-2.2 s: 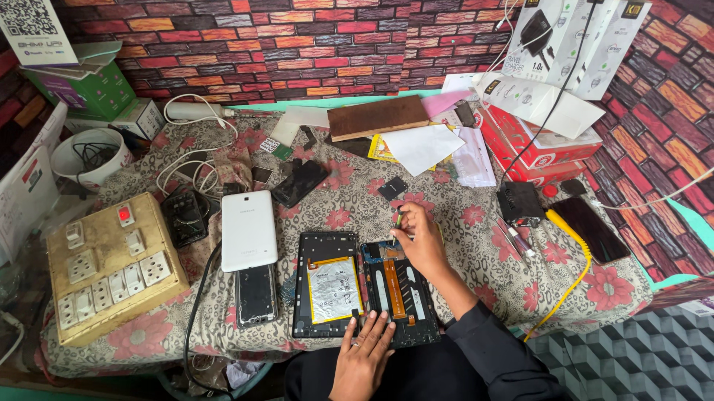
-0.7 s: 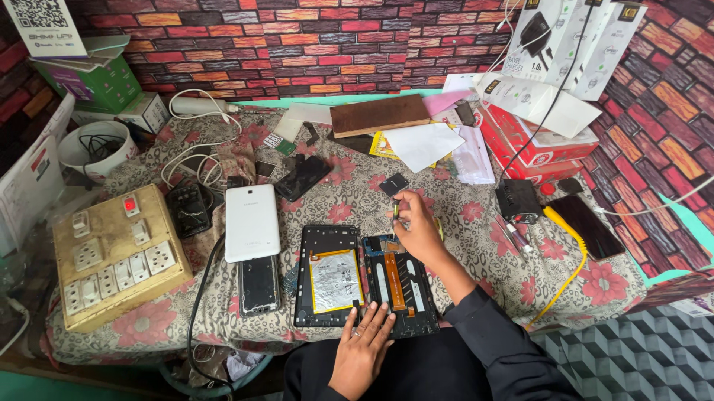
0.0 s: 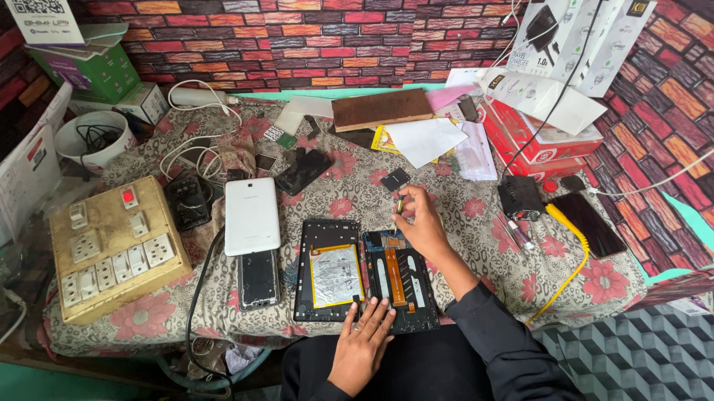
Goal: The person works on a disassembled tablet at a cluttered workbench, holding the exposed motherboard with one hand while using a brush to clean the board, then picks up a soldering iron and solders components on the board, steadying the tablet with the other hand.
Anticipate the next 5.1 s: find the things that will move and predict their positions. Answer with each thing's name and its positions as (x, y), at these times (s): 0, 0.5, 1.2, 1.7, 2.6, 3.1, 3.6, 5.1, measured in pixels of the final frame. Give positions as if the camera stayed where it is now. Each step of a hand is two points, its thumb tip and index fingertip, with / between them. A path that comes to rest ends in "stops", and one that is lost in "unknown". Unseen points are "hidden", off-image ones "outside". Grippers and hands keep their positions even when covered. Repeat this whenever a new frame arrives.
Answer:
small black and green screwdriver: (399, 206) (398, 207) (402, 205) (400, 204) (408, 210) (399, 217) (430, 216) (450, 249)
right hand: (394, 217)/(404, 192) (397, 217)/(402, 192) (397, 216)/(405, 191) (397, 215)/(404, 192) (403, 213)/(401, 203) (397, 234)/(400, 233) (424, 230)/(429, 227) (436, 248)/(436, 247)

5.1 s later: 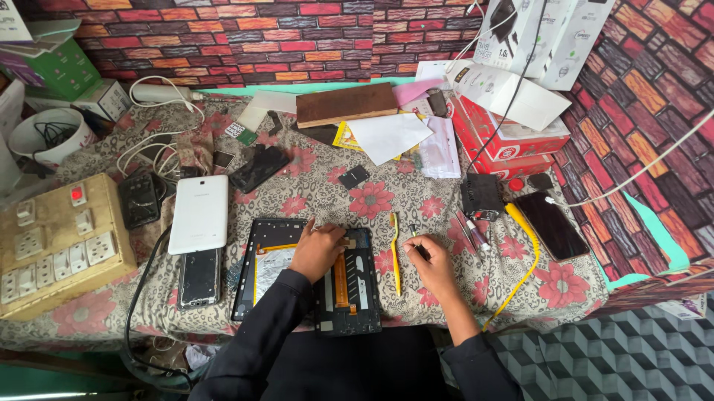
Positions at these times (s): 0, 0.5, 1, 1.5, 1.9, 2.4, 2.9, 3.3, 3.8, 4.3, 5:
blue tablet motherboard: (349, 241) (348, 239) (348, 239) (348, 240) (348, 239) (338, 234) (335, 263) (340, 290) stops
left hand: (343, 248)/(346, 229) (341, 251)/(349, 223) (341, 241)/(348, 221) (344, 245)/(351, 218) (340, 243)/(353, 220) (316, 233)/(332, 221) (324, 277)/(343, 263) (329, 319)/(343, 299) (350, 344)/(354, 328) outside/(393, 390) outside/(454, 387)
right hand: (406, 247)/(406, 246) (403, 247)/(403, 246) (402, 247)/(401, 245) (400, 247)/(401, 245) (400, 248)/(400, 246) (402, 248)/(402, 246) (403, 249)/(402, 247) (405, 248)/(405, 247) (412, 243)/(419, 222) (422, 245)/(423, 236) (422, 304)/(420, 294)

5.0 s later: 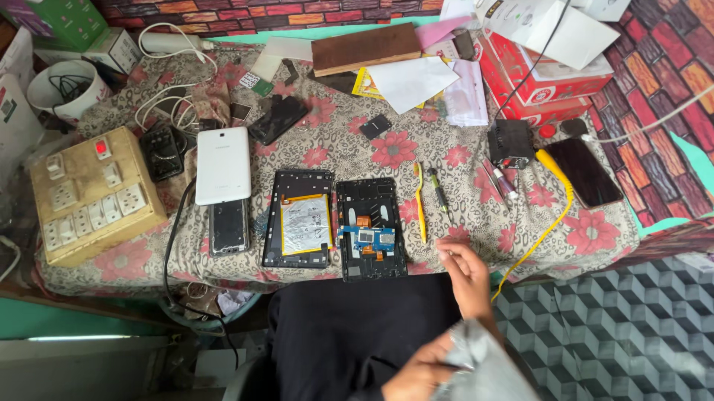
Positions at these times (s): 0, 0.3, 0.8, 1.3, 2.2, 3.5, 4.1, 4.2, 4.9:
blue tablet motherboard: (369, 237) (369, 237) (369, 237) (369, 237) (369, 237) (371, 240) (370, 201) (369, 197) (366, 191)
yellow toothbrush: (419, 203) (420, 202) (433, 212) (410, 255) (373, 257) (434, 256) (428, 261) (428, 260) (425, 266)
grey cloth: (482, 365) (435, 380) hidden hidden hidden hidden hidden hidden hidden
left hand: (456, 379)/(473, 331) (424, 364)/(437, 352) (368, 298)/(349, 243) (384, 283)/(363, 235) (384, 284)/(336, 226) (359, 252)/(357, 230) (354, 197)/(354, 207) (356, 189)/(358, 198) (357, 196)/(355, 179)
right hand: (443, 255)/(441, 246) (419, 235)/(424, 217) (442, 231)/(442, 219) (429, 279)/(424, 262) (394, 272)/(385, 254) (447, 278)/(443, 261) (437, 276)/(432, 262) (437, 276)/(432, 263) (434, 279)/(428, 268)

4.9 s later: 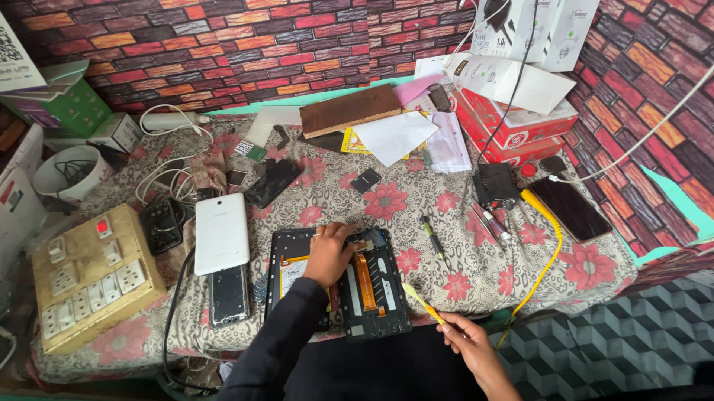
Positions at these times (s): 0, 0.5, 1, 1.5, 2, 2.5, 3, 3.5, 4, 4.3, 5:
blue tablet motherboard: (363, 242) (363, 242) (365, 241) (362, 239) (362, 239) (362, 241) (365, 238) (372, 275) (367, 276) stops
yellow toothbrush: (431, 311) (430, 311) (425, 314) (431, 305) (423, 264) (419, 261) (414, 259) stops
left hand: (354, 246)/(352, 230) (355, 255)/(353, 248) (353, 249)/(353, 239) (354, 264)/(357, 249) (342, 299)/(340, 293) (398, 343)/(384, 298) (382, 330)/(386, 292) (380, 328)/(387, 292) (377, 328)/(384, 291) (374, 327)/(382, 293) (368, 334)/(376, 295)
right hand: (441, 323)/(434, 312) (439, 323)/(433, 312) (433, 326)/(426, 316) (442, 320)/(435, 305) (433, 278)/(429, 255) (373, 243)/(364, 225) (378, 235)/(372, 218) (386, 265)/(372, 254) (386, 264)/(376, 256) (397, 259)/(387, 248) (532, 193)/(550, 186)

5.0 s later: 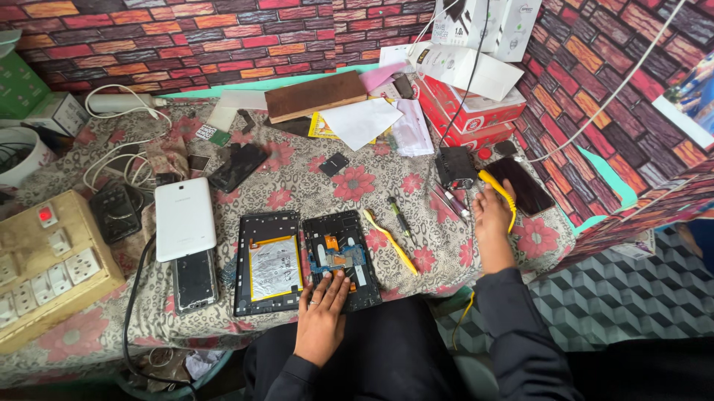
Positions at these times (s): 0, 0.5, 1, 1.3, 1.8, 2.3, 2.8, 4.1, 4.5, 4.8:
small black and green screwdriver: (400, 218) (400, 218) (400, 218) (400, 218) (390, 210) (385, 200) (313, 259) (293, 272) stops
yellow soldering iron: (490, 180) (492, 190) (496, 185) (498, 187) (505, 198) (515, 213) (511, 208) (492, 217) (426, 244) (415, 249)
left hand: (339, 318)/(346, 279) (352, 311)/(341, 280) (384, 267)/(381, 246) (393, 251)/(390, 225) (400, 229)/(393, 215) (388, 203)/(379, 190) (297, 255)/(297, 248) (313, 273)/(307, 263) stops
right hand: (489, 177)/(504, 170) (494, 177)/(500, 182) (489, 178)/(501, 170) (494, 178)/(504, 172) (503, 189)/(508, 193) (534, 205)/(525, 202) (529, 197)/(520, 195) (513, 214)/(501, 211) (435, 237)/(430, 235) (420, 242)/(416, 240)

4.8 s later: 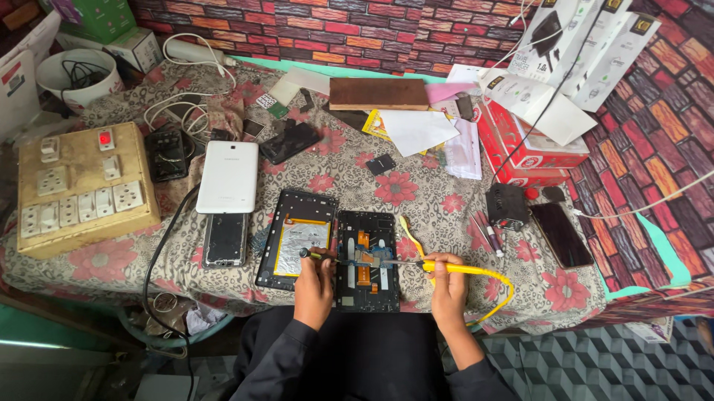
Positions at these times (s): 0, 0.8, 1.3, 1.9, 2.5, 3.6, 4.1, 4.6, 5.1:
yellow soldering iron: (437, 267) (426, 263) (424, 262) (422, 264) (423, 264) (428, 265) stops
right hand: (440, 262)/(437, 259) (425, 264)/(425, 256) (423, 267)/(423, 258) (421, 269)/(421, 260) (422, 268)/(422, 259) (428, 267)/(428, 260) stops

